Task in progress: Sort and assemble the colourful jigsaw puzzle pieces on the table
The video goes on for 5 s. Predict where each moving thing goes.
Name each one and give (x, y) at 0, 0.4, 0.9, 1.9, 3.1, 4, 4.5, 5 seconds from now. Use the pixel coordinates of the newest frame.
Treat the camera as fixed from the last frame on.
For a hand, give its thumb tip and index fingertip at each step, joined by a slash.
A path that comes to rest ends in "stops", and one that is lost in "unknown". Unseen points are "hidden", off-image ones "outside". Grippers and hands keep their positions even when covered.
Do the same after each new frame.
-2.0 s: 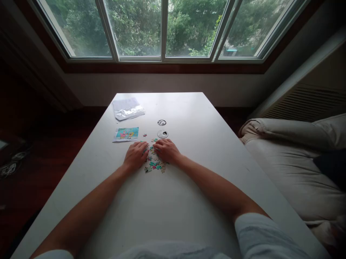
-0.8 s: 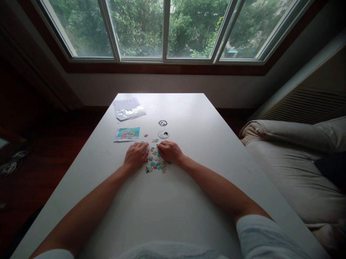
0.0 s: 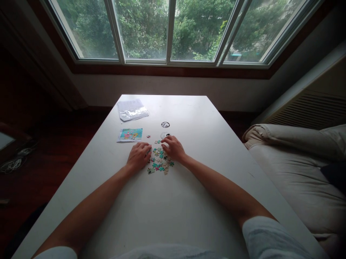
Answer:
left hand: (151, 152)/(153, 148) (149, 152)/(152, 147) (150, 151)/(152, 147) (145, 146)/(143, 138) (147, 149)/(150, 147) (160, 163)/(163, 156) (161, 166)/(164, 158) (162, 167)/(165, 158)
right hand: (162, 145)/(161, 143) (154, 144)/(156, 143) (156, 141)/(156, 142) (159, 140)/(158, 142) (167, 155)/(166, 153) (168, 146)/(171, 147) (173, 146)/(174, 147) (174, 158)/(173, 154)

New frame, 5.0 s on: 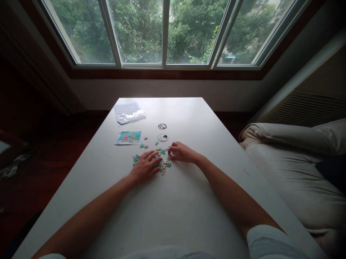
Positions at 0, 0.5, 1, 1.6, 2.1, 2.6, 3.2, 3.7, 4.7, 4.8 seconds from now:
left hand: (159, 168)/(162, 159) (159, 166)/(163, 157) (159, 165)/(162, 156) (159, 164)/(162, 156) (158, 163)/(161, 155) (157, 162)/(160, 154) (159, 165)/(162, 153) (157, 164)/(160, 156) (155, 161)/(158, 159) (155, 161)/(159, 159)
right hand: (171, 159)/(169, 155) (168, 152)/(168, 152) (171, 146)/(170, 147) (167, 153)/(167, 151) (163, 156)/(160, 152) (163, 156)/(160, 150) (169, 155)/(169, 154) (170, 152)/(169, 153) (164, 161)/(165, 159) (164, 161)/(165, 159)

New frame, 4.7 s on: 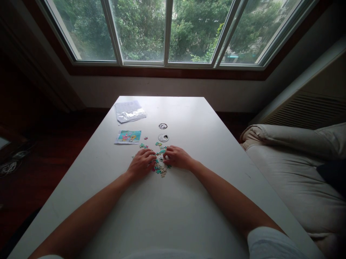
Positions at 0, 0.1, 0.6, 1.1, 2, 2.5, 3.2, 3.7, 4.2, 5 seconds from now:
green patterned jigsaw piece: hidden hidden hidden (169, 171) (169, 171) (169, 171) (169, 171) (169, 171) (168, 168) (170, 154)
left hand: (155, 161)/(158, 159) (155, 162)/(158, 160) (159, 171)/(164, 168) (160, 173)/(165, 170) (160, 169)/(162, 166) (159, 169)/(162, 166) (159, 168)/(161, 168) (155, 162)/(158, 160) (162, 176)/(165, 172) (161, 173)/(163, 169)
right hand: (164, 162)/(165, 159) (164, 162)/(165, 160) (168, 155)/(167, 155) (168, 159)/(169, 158) (165, 160)/(164, 156) (170, 157)/(167, 153) (166, 157)/(167, 157) (168, 155)/(168, 156) (170, 173)/(169, 166) (173, 146)/(174, 147)

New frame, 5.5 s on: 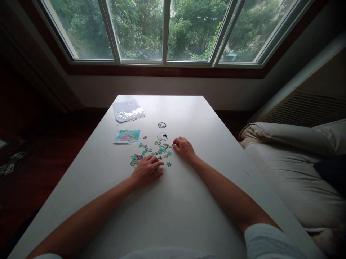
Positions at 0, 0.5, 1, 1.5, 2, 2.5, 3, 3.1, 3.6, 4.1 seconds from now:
left hand: (162, 173)/(164, 166) (161, 172)/(163, 170) (159, 170)/(164, 171) (160, 170)/(162, 171) (161, 171)/(163, 172) (161, 170)/(164, 171) (157, 170)/(163, 169) (155, 169)/(162, 169) (158, 169)/(163, 169) (158, 168)/(162, 168)

